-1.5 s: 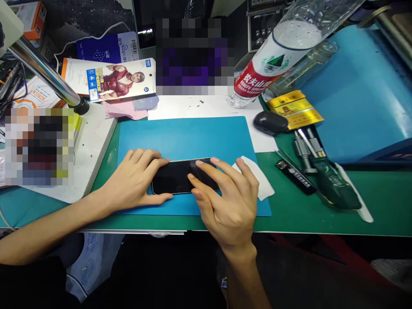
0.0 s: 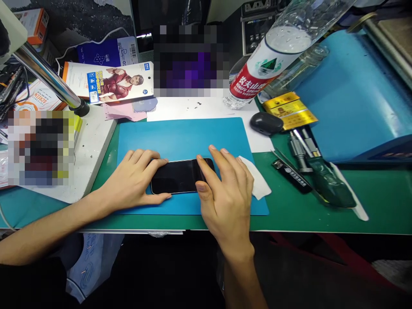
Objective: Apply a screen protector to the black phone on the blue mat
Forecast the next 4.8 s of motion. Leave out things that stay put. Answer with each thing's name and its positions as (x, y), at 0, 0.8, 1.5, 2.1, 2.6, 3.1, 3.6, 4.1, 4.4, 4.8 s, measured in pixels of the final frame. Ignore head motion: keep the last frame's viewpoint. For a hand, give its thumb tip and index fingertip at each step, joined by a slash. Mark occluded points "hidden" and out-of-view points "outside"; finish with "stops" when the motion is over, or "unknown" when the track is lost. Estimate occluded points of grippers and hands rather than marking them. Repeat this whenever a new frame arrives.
right hand: (196, 182)/(196, 156) (205, 215)/(200, 186) (196, 184)/(199, 158) (206, 203)/(207, 179) (222, 207)/(211, 189) (207, 186)/(211, 164) (203, 182)/(209, 161) (205, 182)/(209, 162) (218, 190)/(213, 175) (230, 195)/(215, 186)

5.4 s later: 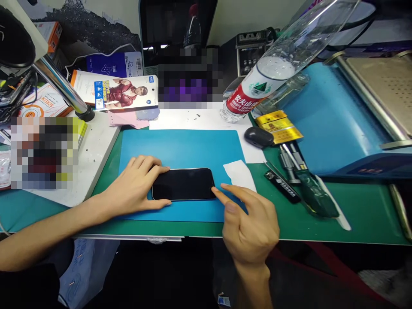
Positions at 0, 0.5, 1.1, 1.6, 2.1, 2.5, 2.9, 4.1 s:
white cleaning wipe: (239, 177) (239, 177) (215, 183) (208, 174) (206, 176) (180, 176) (188, 170) (162, 188)
left hand: (170, 201)/(169, 171) (170, 203)/(168, 170) (172, 202)/(171, 170) (173, 203)/(169, 170) (172, 203)/(168, 171) (171, 198)/(167, 173) (172, 201)/(169, 171) (141, 163)/(157, 157)
right hand: (228, 203)/(215, 187) (240, 192)/(241, 175) (209, 204)/(205, 195) (189, 201)/(200, 170) (189, 203)/(199, 173) (154, 211)/(167, 176) (169, 198)/(179, 166) (140, 222)/(149, 189)

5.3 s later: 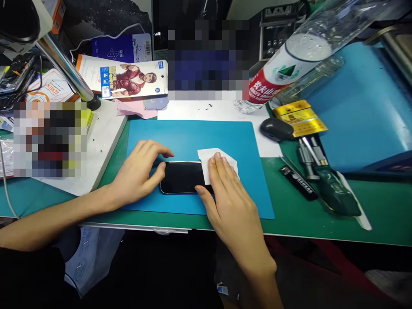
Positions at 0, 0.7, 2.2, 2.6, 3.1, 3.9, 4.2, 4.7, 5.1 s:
white cleaning wipe: (218, 165) (220, 163) (238, 151) stops
left hand: (164, 163)/(172, 158) (169, 188)/(176, 168) (168, 192)/(178, 173) (168, 193)/(176, 173) (168, 193)/(177, 173) (169, 191)/(177, 173) (169, 190)/(177, 172) (170, 190)/(179, 174) (169, 188)/(180, 176)
right hand: (196, 191)/(209, 159) (205, 182)/(209, 154) (207, 182)/(209, 167) (207, 182)/(208, 167) (207, 182)/(209, 167) (207, 182)/(210, 167) (207, 182)/(211, 167) (206, 181)/(210, 168) (203, 187)/(209, 168)

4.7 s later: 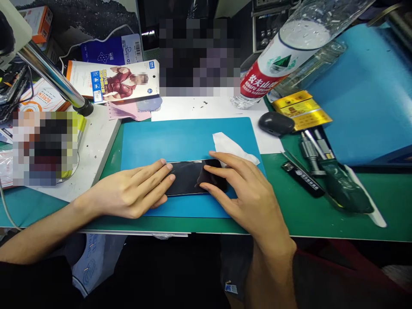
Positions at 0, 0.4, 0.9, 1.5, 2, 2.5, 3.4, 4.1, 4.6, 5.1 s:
white cleaning wipe: (234, 149) (234, 149) (234, 149) (234, 149) (234, 149) (234, 149) (234, 149) (227, 150) (232, 154) (211, 169)
clear glass screen protector: (191, 177) (191, 177) (191, 177) (192, 177) (191, 177) (192, 177) (198, 179) (182, 138) (162, 135) (163, 137)
left hand: (164, 195)/(172, 177) (163, 192)/(173, 180) (165, 191)/(167, 167) (161, 190)/(167, 169) (159, 191)/(165, 170) (159, 192)/(168, 173) (164, 194)/(179, 169) (145, 133)/(165, 146) (142, 141)/(135, 114) (178, 202)/(171, 167)
right hand: (202, 183)/(205, 169) (199, 189)/(204, 169) (197, 190)/(203, 167) (197, 190)/(203, 167) (198, 190)/(203, 168) (197, 190)/(203, 163) (205, 195)/(218, 163) (233, 167)/(231, 147) (235, 166)/(230, 155) (221, 187)/(212, 175)

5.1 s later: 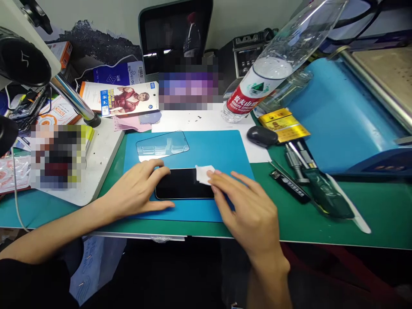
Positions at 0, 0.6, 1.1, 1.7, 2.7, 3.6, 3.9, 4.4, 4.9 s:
white cleaning wipe: (205, 175) (202, 168) (195, 168) (189, 172) (172, 173) (160, 171) (160, 190) (199, 193) (202, 187)
left hand: (175, 205)/(169, 173) (175, 202)/(172, 170) (176, 202)/(174, 167) (177, 203)/(174, 167) (156, 169)/(165, 156) (148, 177)/(158, 175) (157, 176)/(161, 173) (172, 202)/(169, 170) (174, 210)/(169, 173)
right hand: (215, 192)/(205, 181) (193, 199)/(203, 167) (186, 197)/(194, 166) (181, 201)/(187, 171) (159, 204)/(169, 172) (145, 201)/(152, 175) (160, 216)/(156, 194) (202, 215)/(199, 194) (201, 212)/(202, 191)

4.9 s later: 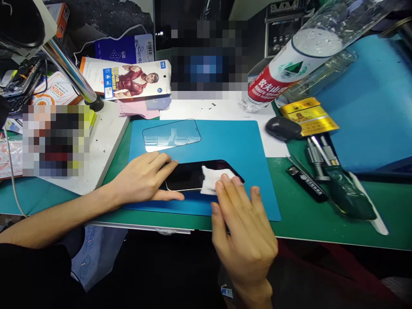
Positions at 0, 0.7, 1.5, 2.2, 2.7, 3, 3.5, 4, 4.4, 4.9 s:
black smartphone: (202, 175) (198, 175) (195, 180) (195, 180) (202, 179) (202, 178) (201, 179) (204, 173) (201, 173) (201, 174)
white cleaning wipe: (217, 180) (224, 179) (209, 162) (207, 170) (180, 171) (172, 178) (175, 194) (184, 169) (180, 170) (204, 166)
left hand: (183, 204)/(177, 164) (185, 201)/(175, 165) (179, 197)/(180, 165) (180, 200)/(186, 149) (183, 211)/(181, 160) (181, 212)/(173, 161) (178, 201)/(190, 159) (179, 187)/(189, 144) (182, 194)/(184, 142) (182, 192)/(186, 159)
right hand: (211, 206)/(219, 185) (232, 203)/(235, 180) (200, 184)/(216, 151) (196, 188)/(205, 162) (178, 197)/(185, 163) (168, 222)/(170, 177) (173, 244)/(169, 197) (177, 190)/(185, 159) (171, 204)/(175, 173) (198, 187)/(207, 161)

